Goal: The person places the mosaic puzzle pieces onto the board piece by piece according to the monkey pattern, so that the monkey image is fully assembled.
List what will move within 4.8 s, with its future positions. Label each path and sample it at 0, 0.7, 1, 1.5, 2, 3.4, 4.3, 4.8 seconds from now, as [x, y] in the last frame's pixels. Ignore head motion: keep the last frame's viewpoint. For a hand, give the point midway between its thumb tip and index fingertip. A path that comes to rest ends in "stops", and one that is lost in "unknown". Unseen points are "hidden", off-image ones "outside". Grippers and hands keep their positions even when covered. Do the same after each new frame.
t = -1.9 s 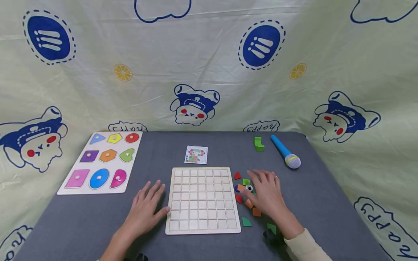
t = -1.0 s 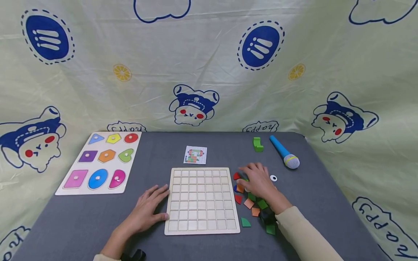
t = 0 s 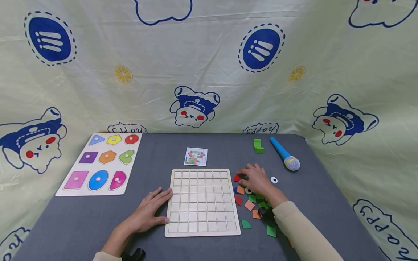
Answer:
red quarter-circle tile: [237, 178] [236, 179] [237, 179] [225, 180] [204, 181] [186, 182] stops
right hand: [245, 177] [246, 178] [246, 178] [235, 179] [214, 180] [197, 180] [216, 177] [244, 178]

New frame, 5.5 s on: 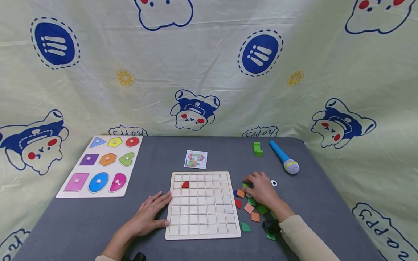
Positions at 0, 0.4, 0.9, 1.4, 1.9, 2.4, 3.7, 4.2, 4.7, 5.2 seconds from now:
light green square tile: [246, 186] [246, 187] [246, 186] [226, 184] [202, 183] [194, 183] stops
right hand: [250, 184] [253, 185] [254, 186] [235, 183] [211, 182] [203, 183] [215, 181] [247, 183] [264, 188] [266, 189]

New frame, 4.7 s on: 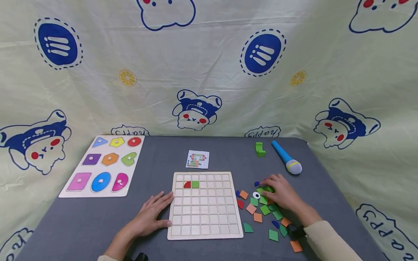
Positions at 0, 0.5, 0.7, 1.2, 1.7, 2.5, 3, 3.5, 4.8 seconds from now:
light green square tile: [261, 191] [261, 191] [261, 191] [262, 191] [257, 188] [212, 187] [204, 184] stops
right hand: [266, 188] [269, 189] [268, 189] [269, 191] [264, 188] [222, 187] [214, 183] [212, 184] [254, 183]

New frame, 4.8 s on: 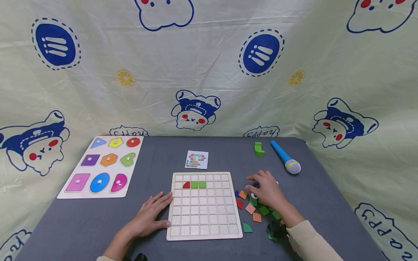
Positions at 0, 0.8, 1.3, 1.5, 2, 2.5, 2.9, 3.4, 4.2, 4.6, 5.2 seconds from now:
light green square tile: hidden [268, 190] [265, 191] [265, 191] [260, 188] [229, 185] [214, 184] [210, 184] stops
right hand: [253, 183] [274, 190] [273, 191] [274, 191] [268, 189] [238, 185] [224, 183] [220, 184] [226, 180] [253, 177] [271, 182]

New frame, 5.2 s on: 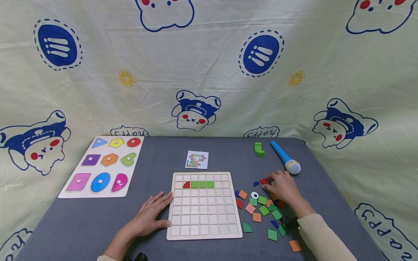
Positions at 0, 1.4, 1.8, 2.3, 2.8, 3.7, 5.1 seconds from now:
red quarter-circle tile: [264, 181] [254, 183] [234, 185] [219, 184] stops
right hand: [271, 182] [258, 183] [239, 185] [225, 183] [223, 183] [228, 183] [248, 196]

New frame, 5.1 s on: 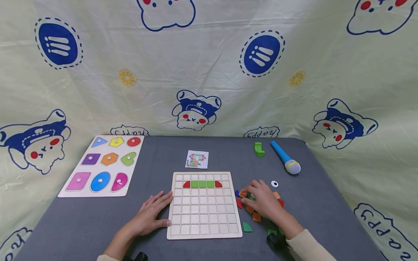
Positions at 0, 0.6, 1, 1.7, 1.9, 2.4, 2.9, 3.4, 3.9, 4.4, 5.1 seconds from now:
blue semicircle tile: [237, 193] [237, 193] [237, 191] [201, 193] [191, 193] [180, 190] stops
right hand: [248, 196] [244, 193] [244, 192] [210, 192] [200, 192] [189, 189] [189, 190] [188, 191] [189, 190] [210, 190] [250, 193]

